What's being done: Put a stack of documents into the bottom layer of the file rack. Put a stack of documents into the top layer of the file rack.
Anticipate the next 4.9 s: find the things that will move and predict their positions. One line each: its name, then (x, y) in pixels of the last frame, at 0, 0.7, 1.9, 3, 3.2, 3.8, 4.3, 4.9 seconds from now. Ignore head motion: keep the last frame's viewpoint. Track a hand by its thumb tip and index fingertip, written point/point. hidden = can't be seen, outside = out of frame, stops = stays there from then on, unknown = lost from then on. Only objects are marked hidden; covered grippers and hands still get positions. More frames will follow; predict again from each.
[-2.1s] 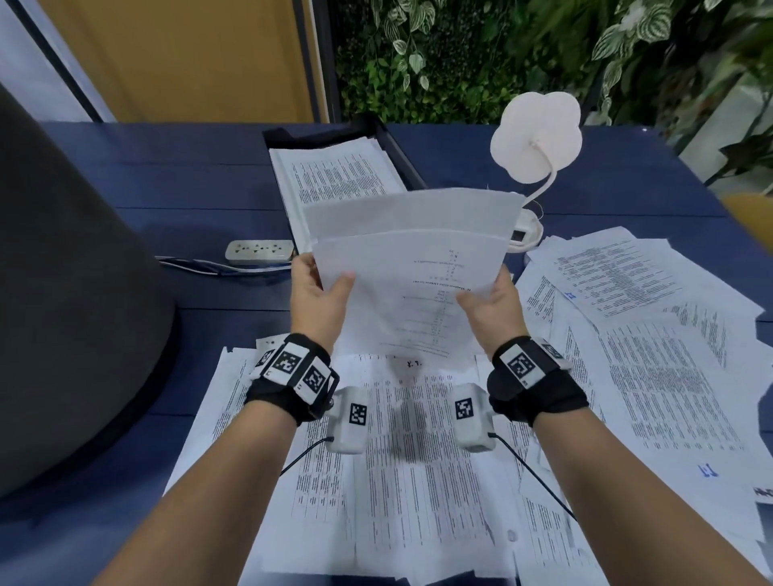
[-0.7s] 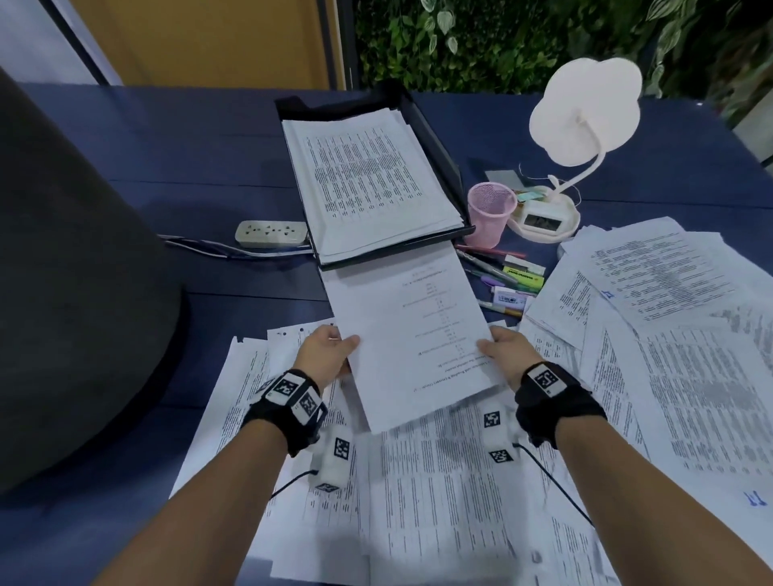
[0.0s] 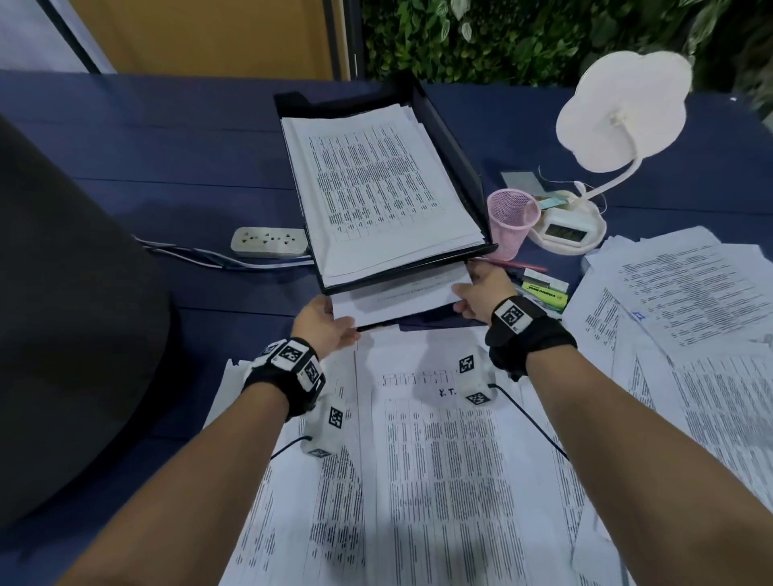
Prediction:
document stack with black initials: (444, 471) (444, 471) (444, 471) (429, 459) (424, 389) (447, 311) (446, 294) (404, 185)
left hand: (349, 320)/(340, 309) (347, 313)/(343, 301) (403, 394)/(367, 343) (388, 403)/(382, 378) (372, 357)/(368, 333) (368, 319)/(354, 293) (384, 317)/(359, 293) (342, 293)/(318, 247)
right hand: (456, 286)/(457, 272) (466, 283)/(461, 280) (506, 444)/(502, 388) (499, 427)/(534, 365) (496, 380)/(499, 350) (514, 332)/(535, 304) (502, 348)/(511, 310) (493, 297)/(490, 281)

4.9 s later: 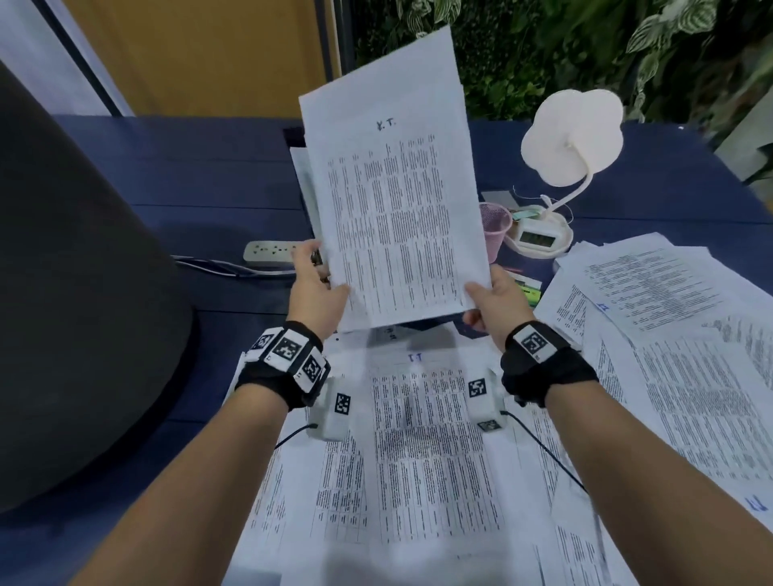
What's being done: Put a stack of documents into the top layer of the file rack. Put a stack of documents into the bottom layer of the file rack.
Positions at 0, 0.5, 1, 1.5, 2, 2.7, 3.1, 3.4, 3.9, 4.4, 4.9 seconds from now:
document stack with black initials: (393, 193) (367, 180) (366, 199) (371, 204) stops
document stack with blue IT label: (432, 447) (432, 447) (432, 447) (432, 447) (432, 447) (433, 453) (433, 452) (434, 449) (393, 404) (400, 411) (394, 379)
left hand: (343, 282)/(323, 243) (328, 238)/(325, 206) (346, 251)/(335, 243) (347, 301)/(340, 265) (365, 377)/(348, 344) (396, 391)/(382, 343) (403, 380)/(388, 344) (383, 374)/(373, 343) (347, 348)/(345, 325) (355, 355)/(350, 331) (356, 309)/(351, 285)
right hand: (470, 283)/(466, 270) (459, 220)/(447, 218) (452, 229)/(452, 216) (465, 314)/(458, 313) (471, 392)/(478, 364) (473, 396)/(484, 364) (472, 398)/(485, 364) (472, 397)/(487, 357) (484, 348)/(481, 330) (473, 316)/(472, 304) (448, 343)/(454, 332)

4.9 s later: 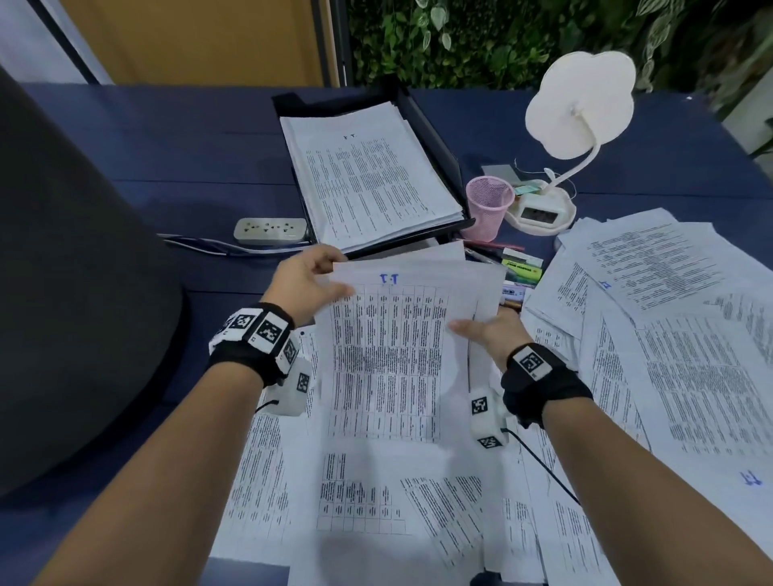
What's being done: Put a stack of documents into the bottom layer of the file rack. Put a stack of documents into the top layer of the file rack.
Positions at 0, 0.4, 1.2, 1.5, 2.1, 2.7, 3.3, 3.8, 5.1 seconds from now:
document stack with blue IT label: (393, 360) (394, 290) (403, 278) (395, 277) (413, 362) (403, 314) (390, 283) (386, 266) (386, 266)
left hand: (353, 289)/(347, 263) (347, 253)/(329, 232) (354, 265)/(336, 255) (346, 255)/(335, 256) (369, 343)/(358, 327) (370, 346)/(349, 331) (352, 293)/(337, 287) (342, 282)/(335, 282) (322, 364)/(294, 323)
right hand: (448, 323)/(455, 312) (455, 274)/(459, 249) (465, 272)/(463, 249) (453, 275)/(454, 268) (479, 361)/(478, 366) (467, 303)/(460, 307) (449, 287)/(445, 282) (436, 260)/(433, 255) (432, 382)/(438, 344)

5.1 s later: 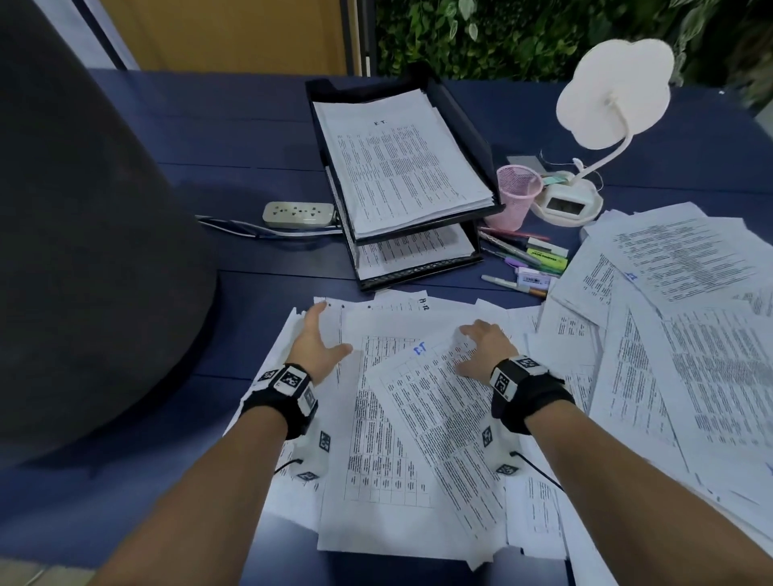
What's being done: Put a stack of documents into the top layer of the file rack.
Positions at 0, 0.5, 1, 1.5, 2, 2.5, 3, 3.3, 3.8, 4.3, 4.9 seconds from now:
document stack with IT and HR labels: (437, 429) (437, 419) (416, 314) (413, 188) (419, 232) (425, 234) (427, 332) (433, 381) (432, 383) (432, 389) (423, 382)
printed table sheets: (284, 447) (284, 447) (284, 447) (284, 447) (284, 447) (284, 447) (284, 447) (284, 447) (312, 436) (367, 268) (437, 392)
left hand: (350, 343)/(323, 302) (398, 367)/(376, 335) (370, 263)/(347, 234) (355, 202)/(336, 175) (370, 220)/(348, 194) (376, 220)/(367, 197) (369, 278)/(366, 275) (326, 347)/(292, 331) (316, 365)/(300, 361) (351, 242)/(345, 222) (382, 330)/(373, 321)
right hand: (455, 366)/(462, 330) (462, 362)/(474, 319) (479, 286)/(479, 277) (491, 198)/(502, 176) (477, 224)/(492, 199) (488, 242)/(500, 206) (490, 312)/(485, 304) (498, 359)/(501, 352) (494, 360)/(509, 348) (492, 362)/(504, 353) (508, 325)/(504, 341)

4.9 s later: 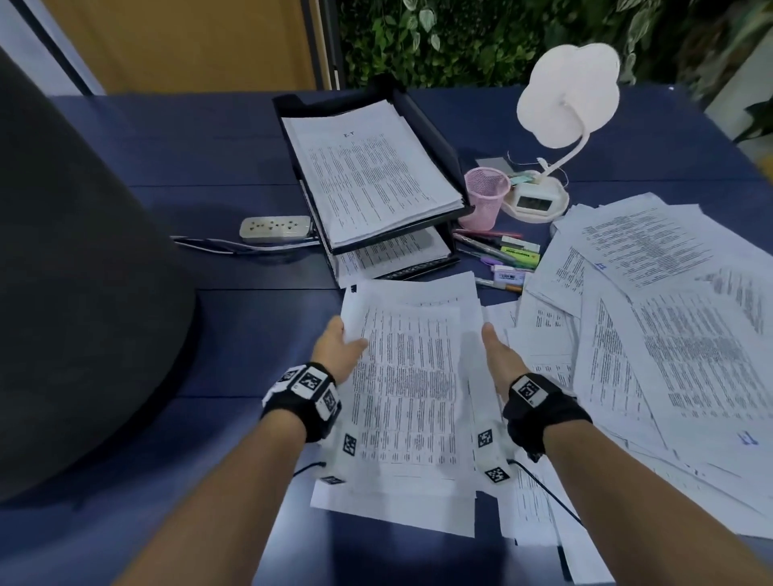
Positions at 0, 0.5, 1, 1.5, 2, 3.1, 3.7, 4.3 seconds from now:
document stack with IT and HR labels: (411, 384) (441, 383) (445, 387) (419, 398) (403, 254) (371, 204) (365, 139) (368, 164)
left hand: (364, 335)/(356, 327) (366, 362)/(337, 345) (362, 364)/(357, 361) (372, 353)/(359, 348) (345, 257)/(335, 234) (310, 185)/(300, 173) (325, 194)/(323, 172) (340, 214)/(333, 213)
right hand: (487, 321)/(485, 338) (492, 350)/(506, 336) (497, 361)/(505, 361) (465, 366)/(472, 363) (464, 265)/(463, 248) (452, 266)/(449, 262) (446, 190)/(442, 174) (446, 198)/(447, 192)

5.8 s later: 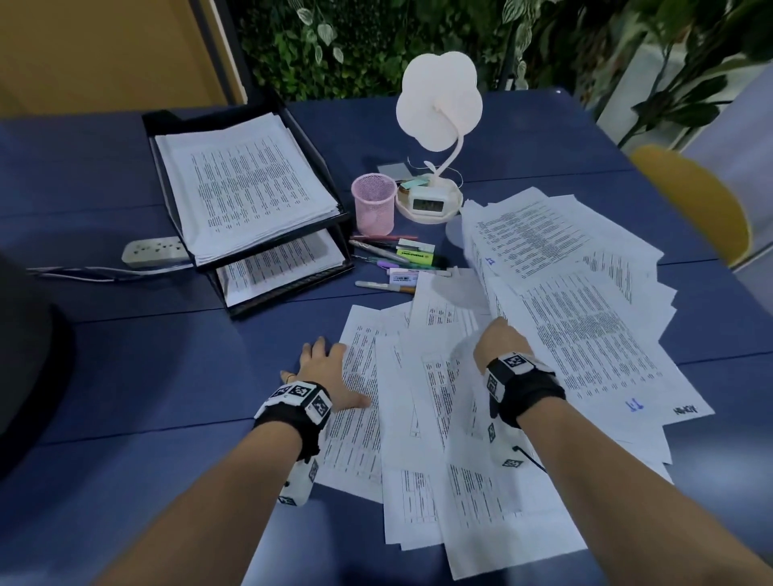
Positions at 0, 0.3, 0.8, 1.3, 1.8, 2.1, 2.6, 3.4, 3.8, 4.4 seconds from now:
loose documents with blue IT labels: (577, 326) (544, 328) (480, 347) (475, 354) (397, 379) (397, 378) (396, 363) (366, 321) (371, 326) (369, 355)
left hand: (371, 401)/(344, 344) (366, 363)/(342, 346) (351, 347)/(336, 344) (378, 387)/(362, 371) (277, 359)/(281, 331) (300, 333)/(292, 339) (281, 353)/(278, 348) (287, 341)/(273, 332) (287, 351)/(275, 359) (319, 351)/(308, 336)
right hand: (490, 342)/(501, 328) (461, 342)/(467, 335) (443, 336)/(453, 334) (466, 344)/(518, 337) (447, 342)/(481, 324) (440, 343)/(471, 320) (410, 312)/(412, 304) (449, 319)/(466, 306) (463, 333)/(463, 331) (434, 330)/(431, 335)

